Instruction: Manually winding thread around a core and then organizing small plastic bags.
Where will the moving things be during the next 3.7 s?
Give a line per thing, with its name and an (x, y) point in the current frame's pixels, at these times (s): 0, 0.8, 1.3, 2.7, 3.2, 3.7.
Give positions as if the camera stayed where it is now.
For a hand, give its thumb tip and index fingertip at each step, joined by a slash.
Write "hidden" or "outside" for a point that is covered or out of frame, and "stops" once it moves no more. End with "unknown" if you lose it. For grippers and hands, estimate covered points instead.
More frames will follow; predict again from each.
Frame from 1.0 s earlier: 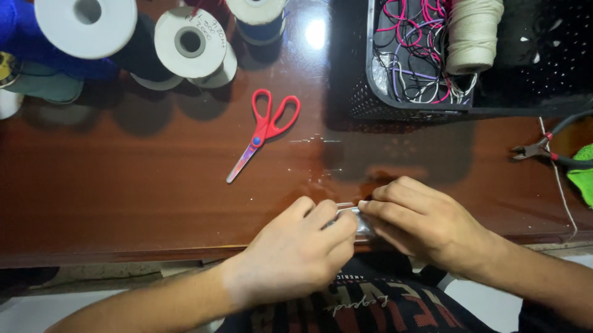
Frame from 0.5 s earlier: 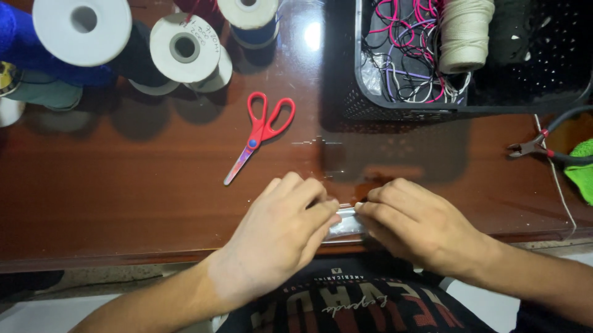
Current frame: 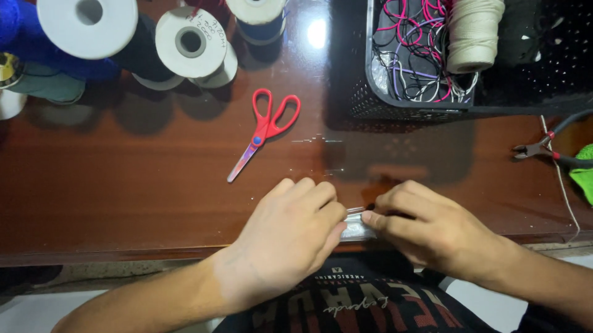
small clear plastic bag bundle: (353, 225) (360, 220) (362, 193) (368, 181) (365, 190) (361, 186)
left hand: (343, 232)/(337, 225) (342, 241)/(341, 214) (347, 207)/(352, 185) (355, 199)/(373, 170) (354, 200)/(371, 169) (358, 205)/(364, 179)
right hand: (386, 234)/(364, 216) (369, 240)/(368, 213) (379, 199)/(375, 188) (389, 194)/(390, 178) (380, 203)/(381, 194) (382, 201)/(378, 165)

